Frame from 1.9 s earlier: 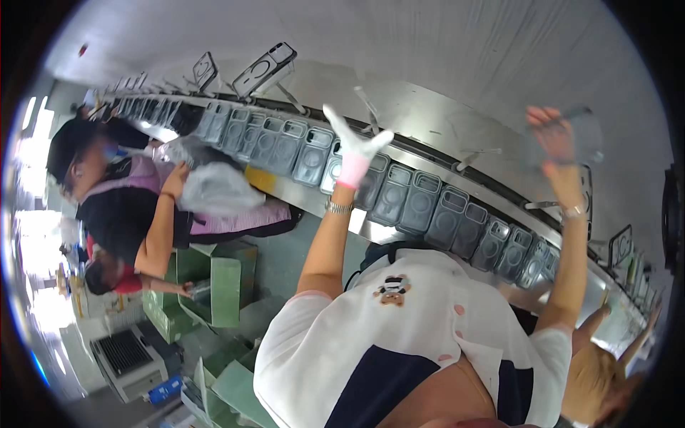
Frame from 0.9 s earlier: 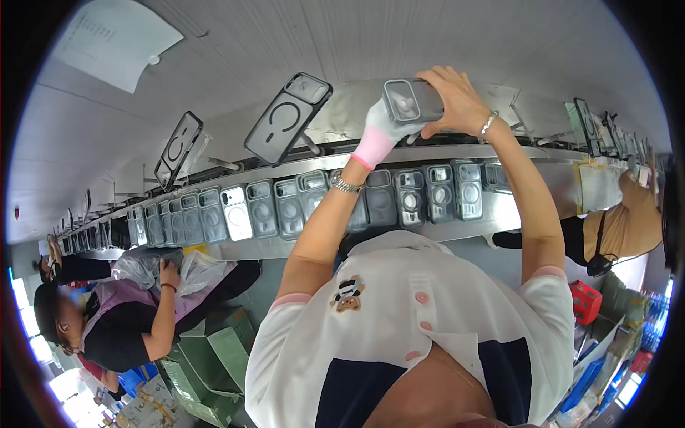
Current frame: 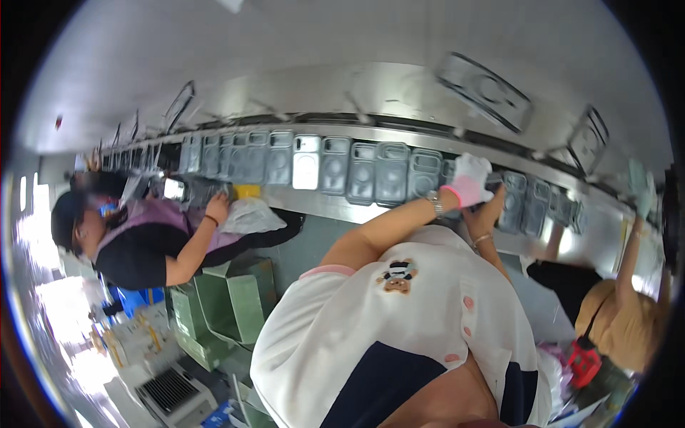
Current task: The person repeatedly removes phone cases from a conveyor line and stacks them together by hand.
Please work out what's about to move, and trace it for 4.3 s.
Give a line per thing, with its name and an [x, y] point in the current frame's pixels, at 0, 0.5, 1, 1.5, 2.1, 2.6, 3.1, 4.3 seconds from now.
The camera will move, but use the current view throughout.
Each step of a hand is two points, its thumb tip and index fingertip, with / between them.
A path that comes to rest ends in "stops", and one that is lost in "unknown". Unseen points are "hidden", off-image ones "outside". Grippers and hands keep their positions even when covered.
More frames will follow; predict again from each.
stack of clear phone cases: [487, 195] [486, 193] [528, 88] [538, 115] [568, 70] [355, 32] [472, 87] [487, 56]
left hand: [489, 195]/[484, 171] [343, 111]/[316, 104] [416, 74]/[420, 64] [537, 134]/[535, 118] [383, 140]/[380, 127] [305, 105]/[284, 100] [380, 97]/[373, 91] [391, 80]/[388, 74]
right hand: [462, 203]/[501, 183] [475, 210]/[509, 167] [509, 117]/[516, 67] [538, 143]/[537, 92] [570, 99]/[561, 45] [362, 61]/[370, 2] [464, 129]/[469, 61] [476, 88]/[476, 35]

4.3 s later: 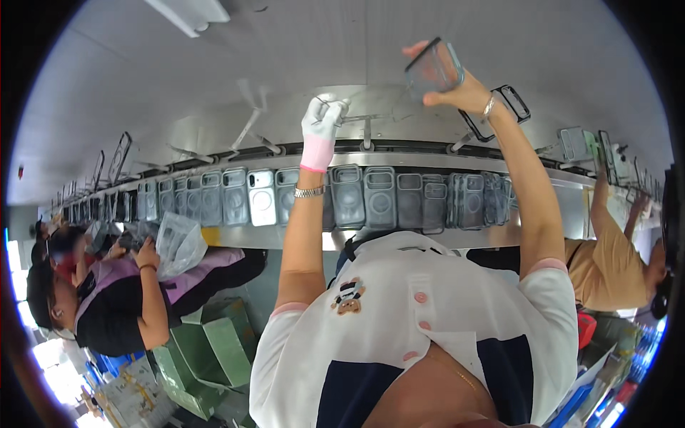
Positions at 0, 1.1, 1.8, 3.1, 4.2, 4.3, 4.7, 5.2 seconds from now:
clear phone case with dark rim: [495, 200] [491, 198] [558, 145] [538, 125] hidden hidden hidden hidden
stack of clear phone cases: hidden [464, 201] [464, 201] [457, 196] [494, 117] [511, 116] [508, 48] [339, 41]
left hand: [339, 106]/[335, 99] [374, 147]/[303, 121] [484, 118]/[482, 104] [353, 172]/[343, 168] [512, 135]/[509, 118] [523, 141]/[518, 125] [368, 173]/[368, 158] [243, 117]/[239, 106]
right hand: [424, 103]/[420, 50] [483, 199]/[494, 195] [547, 167]/[554, 121] [454, 216]/[476, 183] [525, 145]/[521, 100] [538, 147]/[535, 102] [499, 76]/[495, 44] [296, 83]/[290, 39]

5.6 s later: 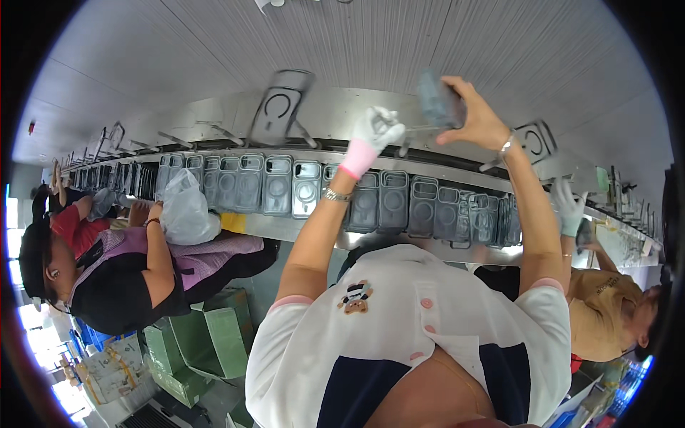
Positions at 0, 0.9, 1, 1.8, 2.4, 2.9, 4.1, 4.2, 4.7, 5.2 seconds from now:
stack of clear phone cases: [440, 102] [407, 76] [371, 66] [434, 129] [464, 128] hidden hidden hidden hidden hidden
stack of clear phone cases: hidden hidden hidden [392, 204] [426, 215] [424, 198] [431, 120] [457, 118] [393, 69] [275, 62]
left hand: [402, 129]/[389, 119] [266, 129]/[222, 134] [254, 120]/[240, 117] [434, 140]/[429, 119] [436, 204]/[430, 182] [292, 153]/[290, 148] [441, 144]/[435, 119] [451, 150]/[443, 125] [263, 146]/[241, 141] [223, 126]/[212, 124]
right hand: [438, 142]/[437, 84] [388, 114]/[377, 60] [333, 103]/[333, 53] [441, 155]/[441, 105] [409, 218]/[448, 208] [417, 218]/[437, 185] [450, 149]/[442, 102] [469, 148]/[469, 101] [405, 108]/[408, 60] [273, 96]/[275, 50]

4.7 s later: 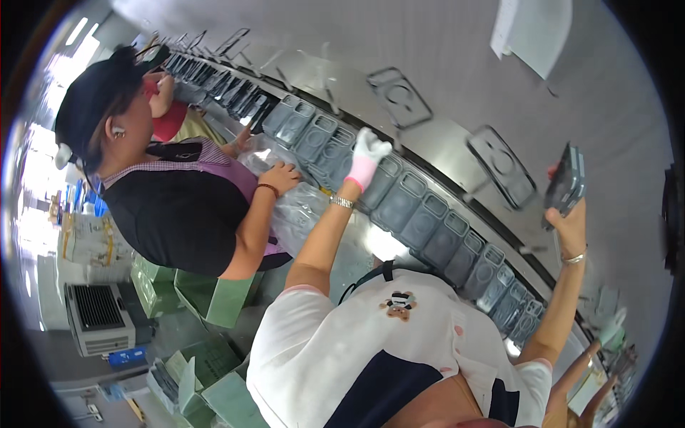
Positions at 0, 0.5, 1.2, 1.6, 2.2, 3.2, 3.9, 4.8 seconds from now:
stack of clear phone cases: [565, 184] [476, 100] [495, 178] [558, 247] hidden hidden hidden hidden
stack of clear phone cases: hidden hidden hidden [509, 287] [487, 269] [410, 114] [392, 91] [384, 106]
left hand: [388, 146]/[367, 128] [368, 108]/[355, 97] [486, 190]/[490, 173] [484, 234]/[490, 209] [478, 242]/[490, 239] [373, 95]/[337, 80] [357, 103]/[356, 99] [337, 117]/[305, 98]
right hand: [547, 211]/[560, 167] [454, 125]/[468, 81] [493, 210]/[512, 154] [526, 268]/[566, 237] [471, 278]/[495, 268] [405, 150]/[431, 108] [384, 118]/[405, 91] [376, 139]/[409, 111]

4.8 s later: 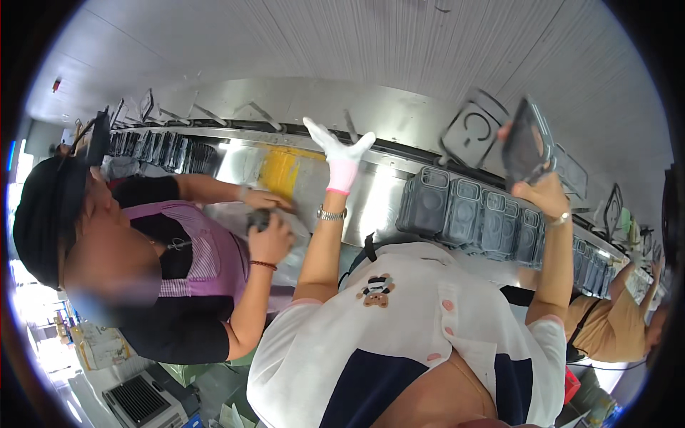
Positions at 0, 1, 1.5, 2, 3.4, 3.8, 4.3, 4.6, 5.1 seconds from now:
stack of clear phone cases: [528, 147] [532, 159] [587, 171] [586, 186] hidden hidden hidden hidden hidden
stack of clear phone cases: hidden hidden hidden [529, 234] [492, 217] [494, 217] [594, 212] [605, 217] [599, 197]
left hand: [364, 134]/[306, 119] [522, 168]/[522, 151] [420, 152]/[369, 135] [499, 153]/[495, 144] [512, 213]/[513, 192] [442, 164]/[403, 129] [516, 141]/[516, 129] [557, 181]/[555, 169] [596, 213]/[594, 188]
right hand: [508, 191]/[513, 127] [533, 192]/[542, 142] [575, 198]/[576, 139] [565, 207]/[575, 155] [477, 228]/[513, 208] [481, 237]/[512, 211] [583, 223]/[600, 190] [593, 236]/[612, 198] [602, 223]/[613, 188]

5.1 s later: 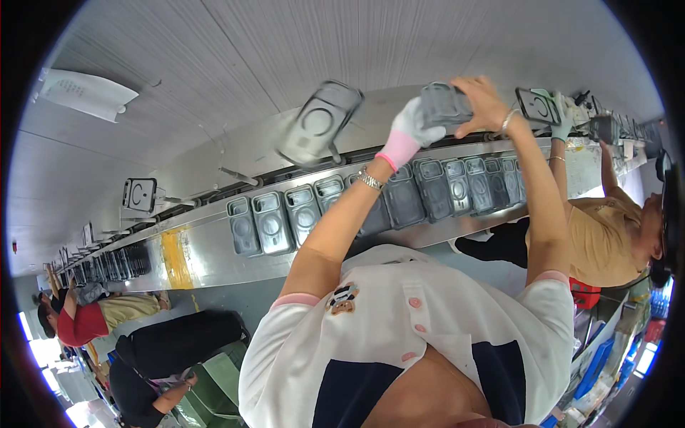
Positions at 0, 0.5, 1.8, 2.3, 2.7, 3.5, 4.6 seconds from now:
stack of clear phone cases: [447, 106] [483, 81] [431, 105] [423, 107] [423, 107] hidden hidden
stack of clear phone cases: hidden hidden [470, 186] [463, 182] [446, 188] [527, 114] [533, 78]
left hand: [440, 128]/[427, 101] [288, 186]/[269, 174] [441, 129]/[434, 112] [463, 183]/[450, 156] [361, 185]/[333, 165] [418, 112]/[413, 101] [372, 191]/[363, 177]
right hand: [460, 133]/[452, 84] [478, 116]/[468, 58] [447, 134]/[439, 83] [448, 204]/[478, 176] [453, 214]/[463, 173] [507, 145]/[508, 89] [542, 102]/[513, 65]

